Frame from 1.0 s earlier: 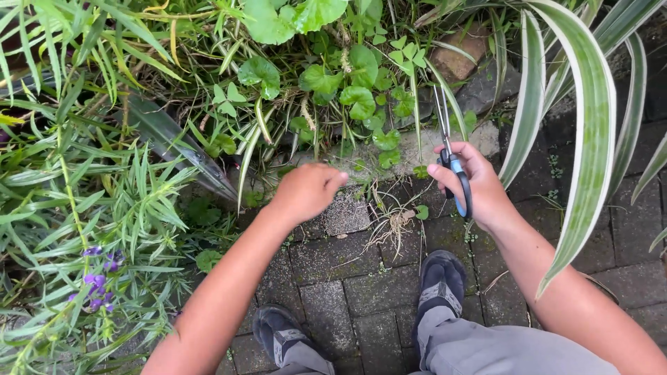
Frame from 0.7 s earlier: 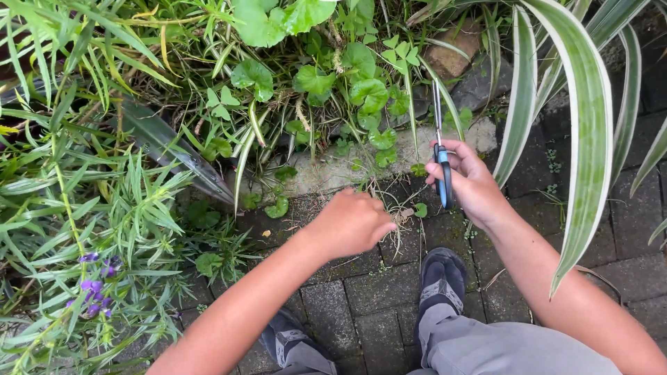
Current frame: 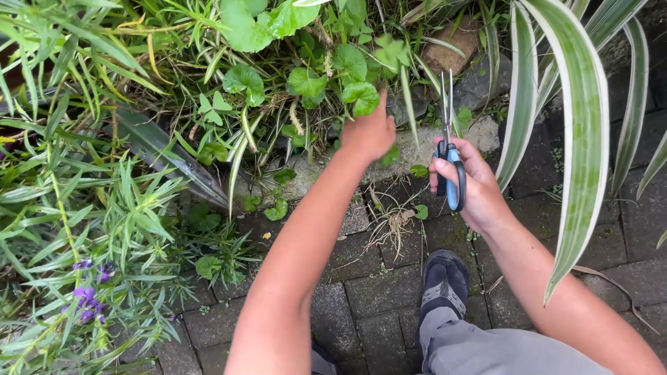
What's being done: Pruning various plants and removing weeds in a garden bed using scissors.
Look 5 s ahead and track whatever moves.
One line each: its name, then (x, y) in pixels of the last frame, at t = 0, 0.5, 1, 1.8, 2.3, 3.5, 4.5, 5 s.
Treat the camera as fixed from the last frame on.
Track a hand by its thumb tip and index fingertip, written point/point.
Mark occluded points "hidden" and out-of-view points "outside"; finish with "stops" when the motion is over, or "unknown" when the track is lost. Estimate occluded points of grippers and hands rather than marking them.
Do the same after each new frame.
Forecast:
blue and black scissors: (450, 151) (438, 155) (440, 158) (448, 158) (432, 175) (389, 225) (382, 225) (403, 206)
clump of dry weeds: hidden hidden hidden (354, 134) (342, 264) (335, 217) (326, 212) (339, 244)
left hand: (391, 123)/(382, 94) (385, 90)/(372, 68) (358, 87)/(358, 71) (355, 143)/(356, 140) (292, 308)/(294, 307) (323, 222)/(326, 225) (320, 208)/(323, 214) (353, 281)/(353, 282)
right hand: (436, 161)/(434, 142) (425, 166)/(422, 146) (427, 171)/(423, 149) (434, 173)/(432, 150) (418, 192)/(419, 159) (381, 247)/(380, 227) (374, 249)/(377, 228) (391, 221)/(389, 210)

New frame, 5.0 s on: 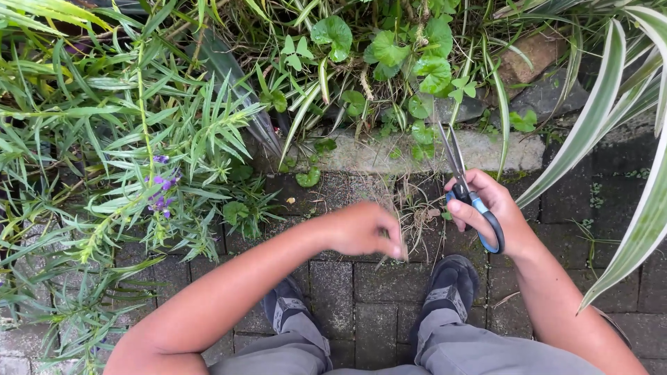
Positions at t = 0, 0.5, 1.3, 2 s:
blue and black scissors: (465, 193) (440, 199) (411, 192) hidden
clump of dry weeds: (396, 214) (389, 202) (389, 202) hidden
left hand: (401, 251)/(399, 253) (373, 210)/(376, 192) (348, 183)/(356, 172) (366, 322)/(384, 330)
right hand: (450, 204)/(447, 194) (431, 217)/(434, 186) (399, 205)/(401, 177) unknown

